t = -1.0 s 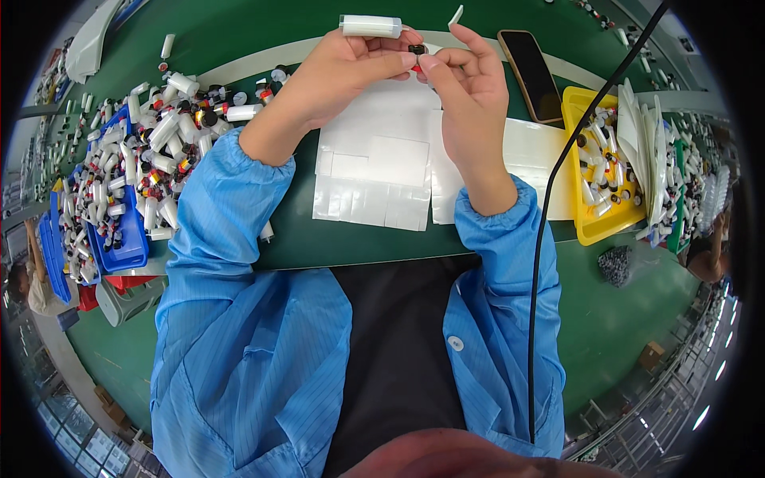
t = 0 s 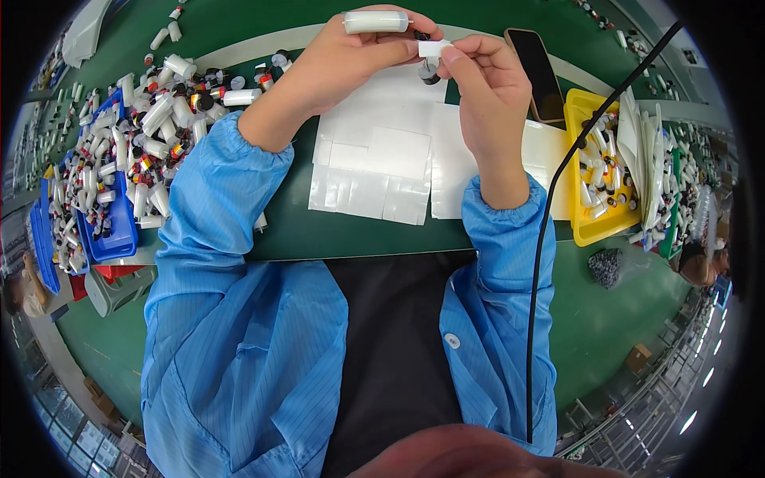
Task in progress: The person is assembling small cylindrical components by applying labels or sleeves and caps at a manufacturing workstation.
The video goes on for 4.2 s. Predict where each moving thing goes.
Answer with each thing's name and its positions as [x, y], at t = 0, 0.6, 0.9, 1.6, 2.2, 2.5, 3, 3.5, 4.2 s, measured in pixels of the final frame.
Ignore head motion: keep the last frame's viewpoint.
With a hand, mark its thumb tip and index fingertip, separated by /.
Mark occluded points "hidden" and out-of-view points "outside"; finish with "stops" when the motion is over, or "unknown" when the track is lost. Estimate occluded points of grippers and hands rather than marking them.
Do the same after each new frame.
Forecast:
white cylinder with wired red-black part and cap: [375, 22] [381, 33] [385, 37] [261, 21] [183, 30] stops
white cylinder with wired yellow-red part and cap: hidden hidden hidden outside outside outside outside [400, 2] [406, 21]
small white adhesive label: hidden hidden hidden hidden hidden [444, 48] [480, 21] [460, 47] [431, 54]
left hand: [412, 45]/[430, 29] [420, 50]/[430, 38] [424, 48]/[436, 35] outside outside outside [424, 37]/[438, 23] [426, 39]/[442, 27] [428, 59]/[441, 41]
right hand: [450, 54]/[455, 42] [437, 52]/[442, 45] [441, 43]/[434, 38] [380, 152]/[387, 132] [384, 136]/[388, 127] [418, 76]/[443, 57] [431, 64]/[474, 39] [471, 65]/[479, 52] [449, 55]/[451, 50]

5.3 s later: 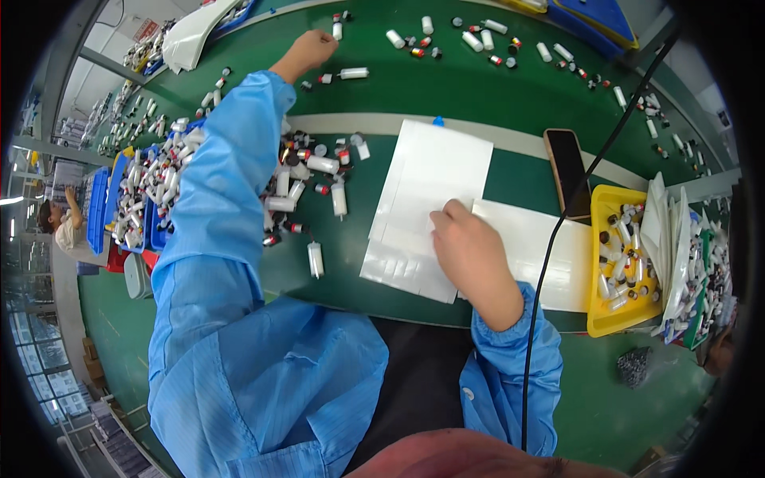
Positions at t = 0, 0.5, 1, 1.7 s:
white cylinder with wired red-black part and cap: [338, 31] [324, 6] [428, 81] [445, 229]
small white adhesive label: hidden hidden [474, 139] [543, 111]
left hand: [339, 45]/[330, 42] [324, 1]/[316, 9] [419, 53]/[441, 57] [473, 158]/[491, 167]
right hand: [444, 234]/[446, 234] [431, 238]/[440, 228] [471, 171]/[467, 160] [493, 161]/[537, 119]

